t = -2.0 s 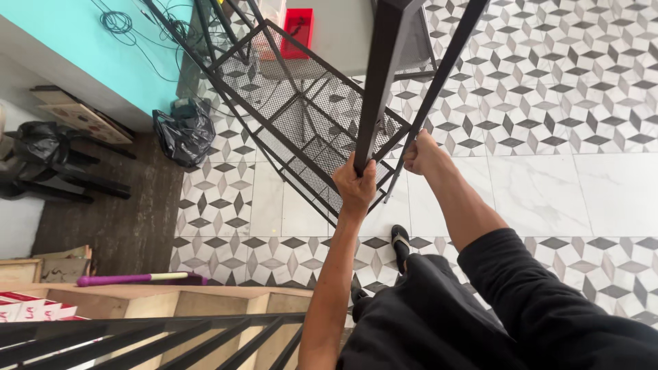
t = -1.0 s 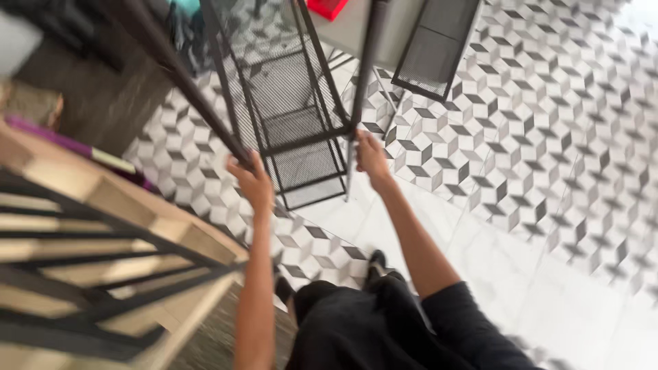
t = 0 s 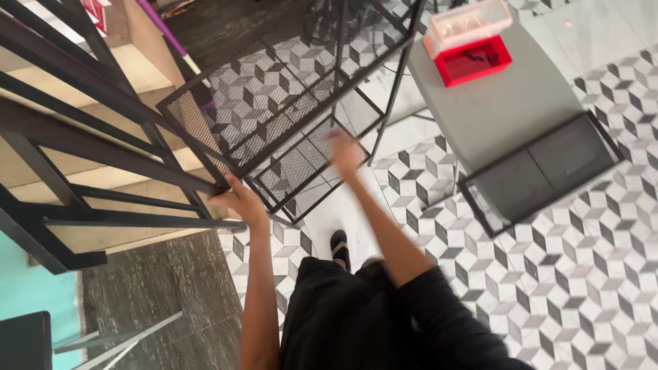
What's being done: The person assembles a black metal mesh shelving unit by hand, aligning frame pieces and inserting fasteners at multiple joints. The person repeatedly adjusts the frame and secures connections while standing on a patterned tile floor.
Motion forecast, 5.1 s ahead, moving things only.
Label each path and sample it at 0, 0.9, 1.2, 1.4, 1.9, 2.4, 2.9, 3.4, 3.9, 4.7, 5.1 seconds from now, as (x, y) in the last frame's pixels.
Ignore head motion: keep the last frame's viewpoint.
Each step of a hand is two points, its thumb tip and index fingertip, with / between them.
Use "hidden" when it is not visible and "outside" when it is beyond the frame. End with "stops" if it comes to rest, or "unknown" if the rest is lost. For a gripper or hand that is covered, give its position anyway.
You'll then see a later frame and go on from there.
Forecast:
black metal mesh shelving unit: (283, 113) (314, 15) outside outside (341, 10) (376, 22) (388, 23) (388, 23) (348, 81) (293, 107) (273, 106)
left hand: (228, 175)/(214, 182) (177, 77)/(141, 95) (300, 64)/(260, 86) (291, 60)/(255, 81) (275, 70)/(252, 81) (362, 92)/(349, 90) (410, 106)/(407, 105) (367, 156)/(364, 156) (293, 148)/(298, 139) (284, 127)/(300, 115) (285, 117)/(318, 109)
right hand: (323, 145)/(321, 138) (392, 45)/(405, 55) (388, 41)/(395, 48) (388, 41)/(398, 42) (382, 70)/(384, 63) (412, 80)/(420, 88) (493, 78)/(502, 73) (481, 97)/(481, 92) (464, 95)/(465, 92) (340, 117)/(358, 118) (338, 110)/(355, 117)

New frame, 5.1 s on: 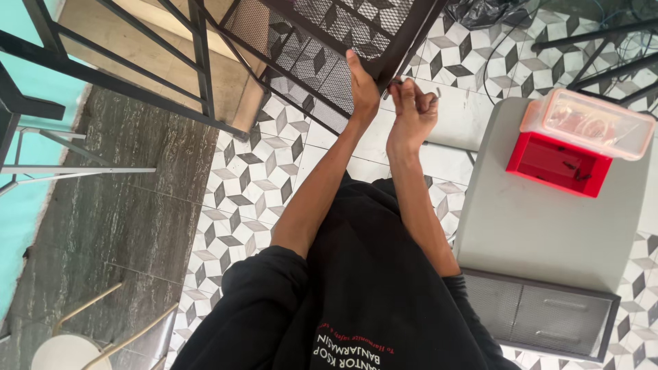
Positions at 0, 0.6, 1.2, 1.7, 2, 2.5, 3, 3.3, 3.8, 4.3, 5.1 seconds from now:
black metal mesh shelving unit: (334, 41) (310, 19) outside outside outside outside outside outside outside outside outside
small black screw: (396, 81) (396, 77) hidden hidden hidden hidden hidden hidden hidden hidden (379, 53)
silver hex key: (434, 95) (430, 91) (394, 87) (392, 90) (403, 80) (401, 66) (409, 68) (409, 59) (410, 50) (411, 55) (409, 57)
left hand: (349, 52)/(390, 65) (363, 42)/(388, 61) (339, 40)/(364, 62) (354, 49)/(364, 76) (355, 69)/(367, 73) (361, 52)/(370, 59) (355, 48)/(367, 69) (350, 45)/(364, 64) (350, 40)/(364, 62) (374, 54)/(390, 62) (373, 54)/(386, 60)
right hand: (408, 84)/(420, 103) (401, 79)/(412, 101) (370, 84)/(375, 93) (367, 86)/(375, 88) (374, 75)/(381, 83) (379, 61)/(386, 77) (385, 67)/(392, 75) (381, 62)/(392, 70) (381, 52)/(395, 60) (383, 58)/(390, 61) (382, 58)/(391, 66)

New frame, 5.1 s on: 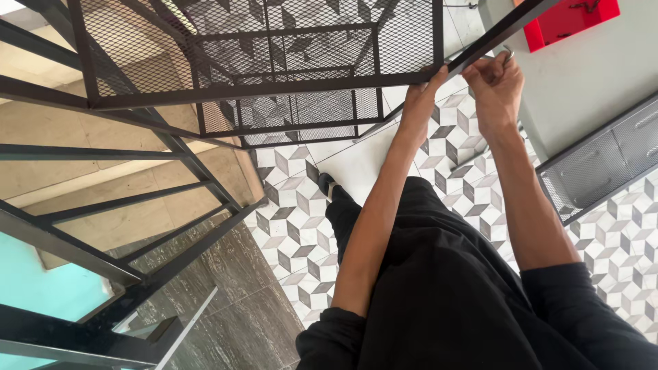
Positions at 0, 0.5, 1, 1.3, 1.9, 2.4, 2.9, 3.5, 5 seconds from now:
black metal mesh shelving unit: (272, 62) (271, 63) (268, 64) (268, 67) (264, 70) (259, 63) (253, 55) (294, 87) (316, 102)
small black screw: (464, 70) (456, 79) (453, 77) (450, 79) (444, 81) (439, 84) (441, 91) (444, 101) (454, 110)
silver hex key: (509, 56) (500, 63) (498, 57) (500, 64) (493, 68) (483, 58) (474, 65) (487, 69) (500, 87)
left hand: (444, 73)/(445, 68) (442, 72)/(442, 67) (430, 90)/(431, 77) (430, 90)/(432, 85) (429, 89)/(429, 89) (419, 85)/(419, 78) (416, 85)/(418, 79) (422, 96)/(407, 85) (427, 102)/(432, 103)
right hand: (469, 72)/(494, 74) (463, 77)/(489, 80) (463, 74)/(490, 77) (463, 80)/(494, 82) (457, 86)/(484, 85) (446, 79)/(470, 79) (441, 82)/(457, 79) (453, 90)/(477, 86) (460, 106)/(485, 101)

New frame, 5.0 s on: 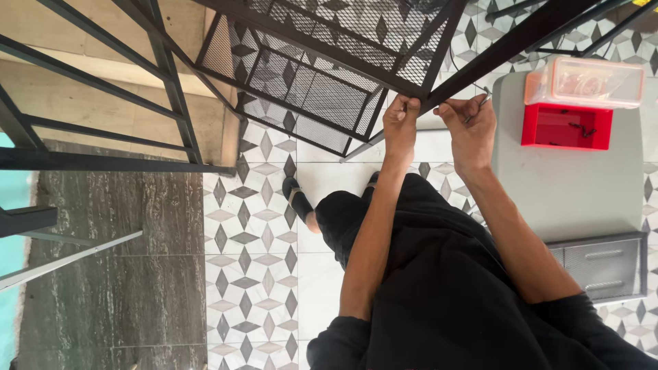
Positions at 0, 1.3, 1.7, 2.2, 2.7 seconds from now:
black metal mesh shelving unit: (319, 57) (322, 53) (310, 48) (273, 12) outside
small black screw: (436, 110) hidden hidden hidden (408, 66)
silver hex key: (483, 101) (485, 104) (476, 101) (466, 66) (447, 60)
left hand: (418, 99)/(423, 104) (423, 106)/(425, 97) (428, 97)/(430, 90) (405, 66)/(405, 70) (397, 56)/(404, 59)
right hand: (443, 108)/(466, 111) (448, 112)/(463, 101) (437, 106)/(461, 108) (423, 77)/(447, 78) (418, 62)/(433, 68)

